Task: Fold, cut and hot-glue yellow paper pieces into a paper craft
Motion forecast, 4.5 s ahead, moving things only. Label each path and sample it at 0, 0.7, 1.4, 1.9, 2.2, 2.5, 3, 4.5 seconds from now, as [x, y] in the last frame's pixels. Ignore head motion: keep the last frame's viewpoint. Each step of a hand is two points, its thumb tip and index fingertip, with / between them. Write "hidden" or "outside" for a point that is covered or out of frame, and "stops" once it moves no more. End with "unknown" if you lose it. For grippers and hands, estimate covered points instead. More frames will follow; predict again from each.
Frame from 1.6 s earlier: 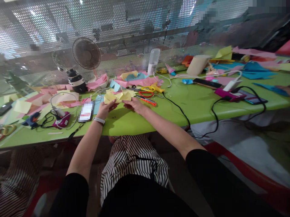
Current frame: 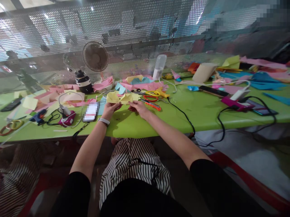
yellow two-lobed paper cutout: [120, 98] [123, 102] [123, 98] [123, 100] [122, 105] [123, 105] [122, 97] [122, 98]
left hand: [122, 103]/[120, 102] [122, 103]/[120, 102] [123, 104]/[123, 103] [118, 105]/[119, 104] [117, 109]/[112, 104] [115, 110]/[110, 110] [114, 104]/[110, 100] [109, 100]/[107, 103]
right hand: [126, 102]/[129, 105] [126, 105]/[129, 107] [139, 92]/[136, 95] [133, 104]/[131, 97] [135, 105]/[131, 102] [134, 107]/[133, 106] [136, 100]/[134, 92] [131, 104]/[131, 92]

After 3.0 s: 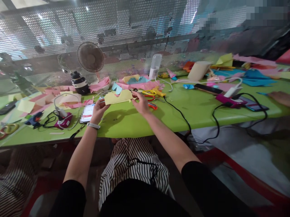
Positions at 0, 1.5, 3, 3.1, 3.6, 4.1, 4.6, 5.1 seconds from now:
yellow two-lobed paper cutout: [118, 98] [119, 98] [118, 111] [118, 111] [120, 108] [121, 98] [121, 99] [120, 105]
left hand: [110, 105]/[107, 101] [105, 101]/[104, 104] [120, 104]/[120, 108] [121, 105]/[120, 109] [119, 103]/[121, 107] [119, 104]/[117, 98] [115, 103]/[116, 99] [111, 103]/[114, 102]
right hand: [132, 100]/[130, 92] [128, 104]/[128, 93] [126, 108]/[126, 110] [127, 106]/[127, 109] [127, 102]/[130, 106] [129, 98]/[133, 101] [129, 96]/[132, 102] [128, 98]/[132, 104]

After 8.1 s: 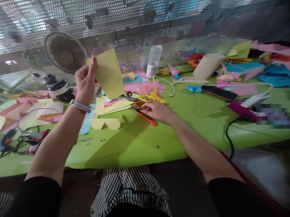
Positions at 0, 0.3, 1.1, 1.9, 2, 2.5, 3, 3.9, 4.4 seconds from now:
yellow rectangular paper sheet: [100, 92] [80, 85] [108, 148] [124, 138] [123, 137] [123, 141] [123, 138] [122, 136] [121, 138]
right hand: [141, 112]/[141, 111] [124, 137]/[121, 133] [117, 126]/[123, 123] [139, 135]/[134, 136] [139, 138]/[134, 137] [135, 142]/[133, 136] [133, 135]/[137, 132] [130, 145]/[121, 140] [131, 143]/[130, 143]

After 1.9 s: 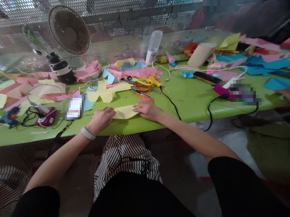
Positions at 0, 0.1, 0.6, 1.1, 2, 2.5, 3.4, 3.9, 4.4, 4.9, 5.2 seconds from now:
yellow rectangular paper sheet: [124, 112] [123, 111] [124, 113] [124, 109] [122, 108] [121, 111] [121, 111] [121, 111] [120, 111] [120, 108] [119, 107]
left hand: [112, 116]/[115, 115] [114, 120]/[116, 116] [116, 121]/[114, 116] [113, 114]/[112, 111] [114, 114]/[120, 111] [113, 118]/[112, 118] [108, 116]/[105, 119] [116, 118]/[118, 111] [135, 131]/[128, 112] [132, 123]/[125, 110] [130, 123]/[125, 108]
right hand: [137, 111]/[132, 112] [137, 113]/[133, 113] [134, 115]/[132, 111] [132, 108]/[136, 107] [130, 116]/[122, 112] [131, 116]/[129, 117] [129, 113]/[134, 114] [129, 113]/[134, 114] [130, 112]/[134, 114] [129, 108]/[133, 110] [129, 107]/[133, 109]

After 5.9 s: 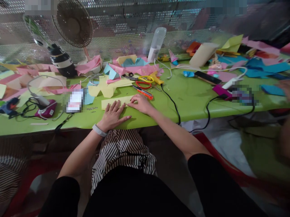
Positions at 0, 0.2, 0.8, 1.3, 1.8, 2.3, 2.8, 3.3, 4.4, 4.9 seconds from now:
left hand: [129, 118]/[125, 104] [129, 118]/[125, 104] [129, 117]/[124, 103] [128, 117]/[125, 103] [123, 117]/[123, 104] [123, 116]/[124, 104] [127, 117]/[124, 103] [126, 118]/[124, 105] [107, 108]/[104, 111] [103, 110]/[100, 112]
right hand: [127, 105]/[130, 105] [128, 104]/[132, 105] [135, 101]/[139, 104] [137, 99]/[140, 101] [120, 118]/[122, 105] [121, 115]/[126, 104] [129, 111]/[134, 102] [120, 114]/[124, 104] stops

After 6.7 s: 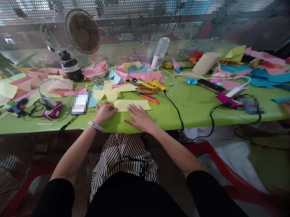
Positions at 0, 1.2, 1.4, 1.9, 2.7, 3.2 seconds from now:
left hand: [117, 109]/[115, 111] [125, 114]/[125, 107] [125, 114]/[126, 107] [125, 114]/[126, 108] [132, 120]/[129, 109] [128, 116]/[124, 106]
right hand: [124, 120]/[126, 108] [126, 120]/[126, 109] [126, 120]/[126, 109] [126, 120]/[126, 109] [136, 116]/[138, 106] [130, 121]/[131, 111]

